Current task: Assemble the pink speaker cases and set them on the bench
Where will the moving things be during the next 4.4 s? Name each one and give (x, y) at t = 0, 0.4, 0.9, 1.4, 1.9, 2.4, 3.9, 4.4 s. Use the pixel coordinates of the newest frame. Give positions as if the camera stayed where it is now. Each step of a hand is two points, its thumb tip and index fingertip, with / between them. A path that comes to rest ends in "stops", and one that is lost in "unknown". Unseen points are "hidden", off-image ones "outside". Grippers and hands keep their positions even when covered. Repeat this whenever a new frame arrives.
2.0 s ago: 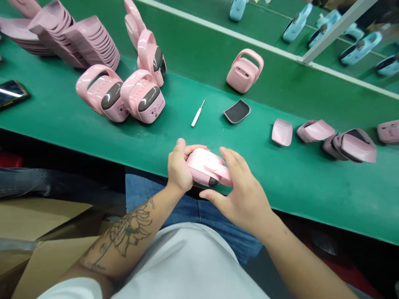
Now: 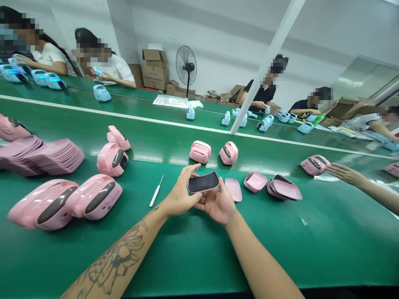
pink speaker with handle: (200, 152) (200, 152) (200, 152) (211, 158) (208, 194) (172, 193) (178, 193) (177, 195)
pink cover with black lining: (203, 183) (210, 176) (240, 174) (249, 177) (232, 181) (205, 181) (182, 193) (182, 194)
left hand: (199, 193)/(200, 167) (213, 182)/(200, 165) (210, 160)/(196, 149) (214, 154)/(200, 147) (205, 229)/(195, 178) (159, 185)/(170, 172) (179, 196)/(173, 172) (179, 197)/(174, 173)
right hand: (219, 174)/(203, 181) (200, 193)/(218, 170) (259, 177)/(234, 164) (272, 179)/(246, 168) (256, 182)/(228, 172) (218, 179)/(201, 173) (174, 214)/(184, 178) (175, 213)/(183, 178)

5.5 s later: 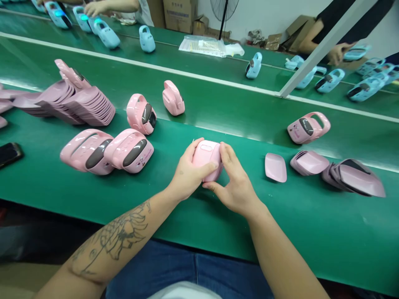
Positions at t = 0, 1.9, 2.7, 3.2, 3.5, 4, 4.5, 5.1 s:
pink speaker with handle: (206, 160) (205, 152) (222, 152) (224, 153) (228, 156) (218, 163) stops
pink cover with black lining: (217, 164) (207, 159) (217, 172) (220, 170) (223, 174) (205, 170) stops
left hand: (221, 163)/(206, 139) (184, 149)/(185, 133) (205, 157)/(208, 129) (210, 158)/(212, 131) (212, 163)/(215, 137) (214, 175)/(217, 146) (211, 174)/(220, 151) (210, 174)/(220, 153)
right hand: (204, 184)/(223, 143) (228, 166)/(212, 149) (235, 171)/(229, 142) (245, 157)/(232, 139) (252, 159)/(240, 141) (218, 176)/(227, 155) (213, 176)/(231, 174) (216, 178)/(231, 176)

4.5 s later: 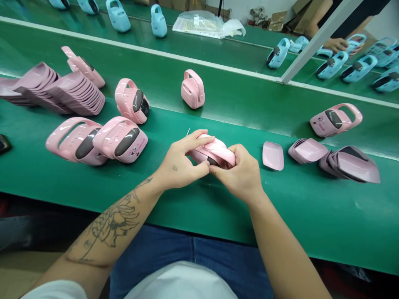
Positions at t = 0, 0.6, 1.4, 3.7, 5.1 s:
pink speaker with handle: (212, 153) (213, 154) (213, 155) (203, 146) (210, 145)
pink cover with black lining: (199, 157) (200, 160) (200, 159) (198, 161) (209, 159)
left hand: (205, 163)/(215, 139) (204, 163)/(214, 142) (204, 162)/(212, 143) (172, 114)/(188, 140) (182, 121)/(199, 138)
right hand: (208, 165)/(226, 163) (211, 167)/(226, 165) (207, 164)/(226, 168) (208, 166)/(210, 137) (240, 131)/(224, 139)

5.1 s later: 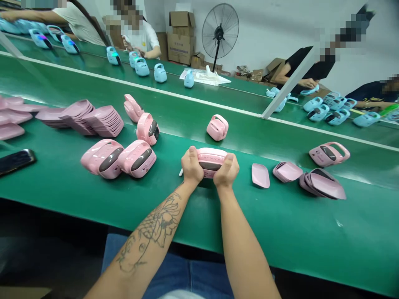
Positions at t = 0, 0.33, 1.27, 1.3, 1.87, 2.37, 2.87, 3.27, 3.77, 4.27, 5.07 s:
pink speaker with handle: (210, 162) (218, 162) (218, 164) (217, 164) (221, 172) (219, 168) (214, 164) (215, 157) (250, 147) (275, 140) (275, 140)
pink cover with black lining: (209, 174) (215, 171) (226, 169) (225, 169) (221, 177) (219, 173) (214, 168) (206, 162) (232, 150) (256, 138) (256, 138)
single pink cover: hidden hidden hidden hidden hidden hidden hidden hidden hidden (37, 95) (46, 130)
left hand: (190, 144)/(201, 157) (204, 145)/(213, 154) (225, 178)/(216, 152) (224, 177)/(216, 153) (225, 186)/(220, 153) (226, 177)/(221, 156) (208, 152)/(208, 150) (192, 146)/(206, 150) (212, 167)/(210, 159) (76, 110)/(81, 108) (54, 137)/(59, 137)
right hand: (232, 152)/(220, 159) (247, 155)/(226, 156) (237, 154)/(230, 149) (233, 154)/(230, 148) (218, 178)/(216, 158) (220, 173)/(216, 157) (210, 169)/(216, 155) (211, 165)/(222, 154) unknown

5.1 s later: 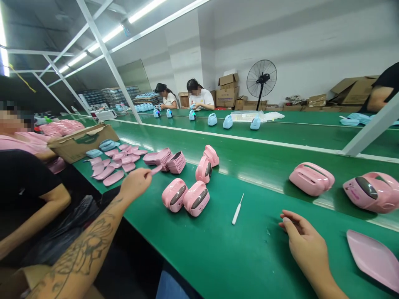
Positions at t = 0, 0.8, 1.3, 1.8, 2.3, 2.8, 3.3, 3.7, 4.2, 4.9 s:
pink speaker with handle: (311, 179) (311, 179) (329, 178) (297, 186) (299, 191) (309, 197) (309, 197) (309, 197) (300, 189) (284, 287)
single pink cover: (155, 170) (153, 181) stops
stack of pink covers: (176, 163) (176, 162) (181, 157) (214, 170) (327, 287) (316, 264) (318, 265) (320, 269) stops
pink cover with black lining: hidden hidden hidden hidden hidden hidden (317, 255) (333, 246) outside outside
left hand: (153, 172)/(155, 171) (177, 159)/(177, 163) (177, 144)/(179, 148) (203, 161)/(206, 170) (315, 283)/(305, 262) (316, 253)/(301, 246) (307, 251)/(302, 242) (319, 253)/(306, 221) (310, 209)/(296, 169) (275, 247)/(297, 263)
right hand: (283, 216)/(281, 213) (274, 218)/(271, 217) (339, 176)/(353, 172) (297, 173)/(302, 172) (289, 184)/(292, 182) (335, 222)/(340, 238) (345, 254)/(332, 243) (366, 238)/(344, 228) outside unknown

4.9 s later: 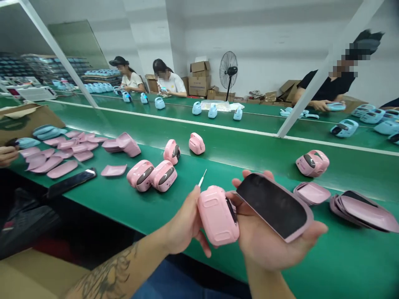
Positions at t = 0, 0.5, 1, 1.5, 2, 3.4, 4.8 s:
pink speaker with handle: (218, 215) (189, 256) (191, 250) (197, 251) (202, 255) (207, 260) (206, 255)
pink cover with black lining: (272, 205) (225, 230) (218, 250) (216, 251) (216, 260) (215, 268) (215, 266)
left hand: (208, 188)/(229, 202) outside/(173, 223) (186, 271)/(182, 219) (190, 277)/(189, 220) (206, 273)/(205, 229) (224, 267)/(210, 229) (207, 284)/(194, 220)
right hand: (326, 215)/(273, 175) (252, 227)/(221, 213) (229, 269)/(218, 225) (213, 294)/(215, 223) outside/(222, 233) outside/(221, 240) (241, 267)/(210, 236)

